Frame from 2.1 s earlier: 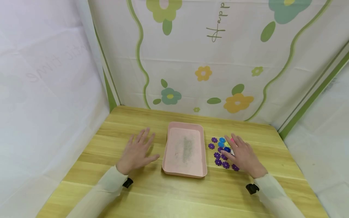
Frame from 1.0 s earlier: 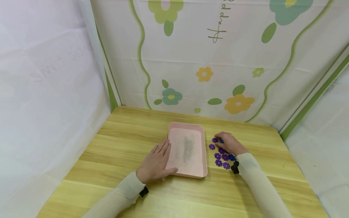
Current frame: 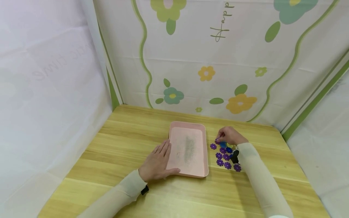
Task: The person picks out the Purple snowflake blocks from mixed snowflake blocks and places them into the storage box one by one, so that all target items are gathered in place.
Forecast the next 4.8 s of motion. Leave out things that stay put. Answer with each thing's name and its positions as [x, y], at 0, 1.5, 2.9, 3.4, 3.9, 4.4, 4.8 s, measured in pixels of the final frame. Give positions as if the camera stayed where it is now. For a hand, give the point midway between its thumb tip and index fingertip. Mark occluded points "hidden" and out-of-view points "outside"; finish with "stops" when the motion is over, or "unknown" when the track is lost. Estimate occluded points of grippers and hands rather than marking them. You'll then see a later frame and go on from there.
purple snowflake block: [217, 141] [186, 130] [177, 131] stops
right hand: [218, 141] [189, 129] [199, 129] [215, 142] [213, 146] [215, 146] [214, 140]

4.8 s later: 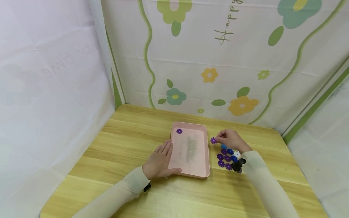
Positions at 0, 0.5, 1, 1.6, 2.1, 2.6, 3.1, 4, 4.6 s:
purple snowflake block: [214, 140] [193, 136] [181, 136] stops
right hand: [217, 141] [195, 136] [183, 136] [182, 137] [201, 136] [221, 150] [223, 157] [219, 158] [223, 152]

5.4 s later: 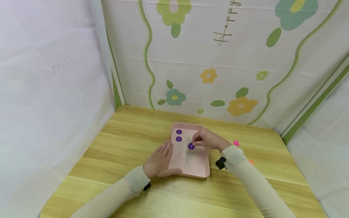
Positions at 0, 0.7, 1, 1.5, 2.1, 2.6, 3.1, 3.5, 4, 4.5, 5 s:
purple snowflake block: [191, 146] [179, 145] stops
purple snowflake block: [223, 152] [223, 152] [223, 152] [223, 152] [223, 152] [223, 152] [223, 152] [222, 152] [221, 153] [213, 154] [193, 155]
right hand: [193, 146] [180, 145] [180, 145] [190, 141] [219, 147] [225, 153] [223, 154] [222, 155] [223, 153] [216, 153] [195, 155]

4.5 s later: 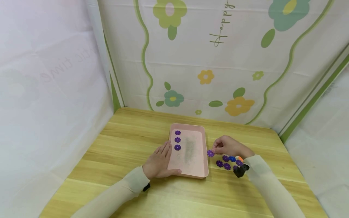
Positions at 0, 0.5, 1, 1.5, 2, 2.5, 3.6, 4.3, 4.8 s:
purple snowflake block: [210, 153] [191, 155] [178, 156] stops
purple snowflake block: [219, 163] [219, 163] [219, 163] [219, 163] [219, 163] [219, 163] [219, 163] [214, 160] [196, 163]
right hand: [214, 153] [193, 155] [181, 154] [180, 155] [194, 153] [216, 160] [220, 165] [217, 160] [197, 164]

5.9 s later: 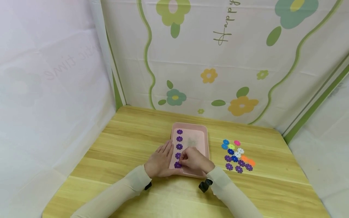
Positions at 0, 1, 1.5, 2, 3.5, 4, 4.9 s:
purple snowflake block: [228, 158] [228, 158] [228, 158] [227, 158] [208, 134] [197, 131] [195, 133]
right hand: [180, 165] [219, 157] [230, 159] [228, 160] [209, 134] [198, 131] [197, 131]

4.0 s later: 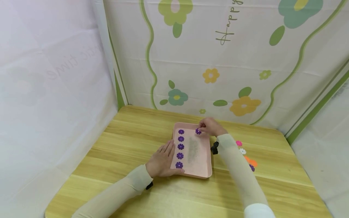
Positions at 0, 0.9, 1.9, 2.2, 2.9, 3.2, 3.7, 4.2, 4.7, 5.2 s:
purple snowflake block: [231, 167] [231, 167] [231, 167] [231, 167] [230, 166] [231, 167] [224, 156] [214, 141] [199, 135] [197, 140]
right hand: [199, 131] [199, 131] [232, 157] [232, 164] [230, 168] [229, 167] [225, 156] [214, 141] [200, 135] [197, 139]

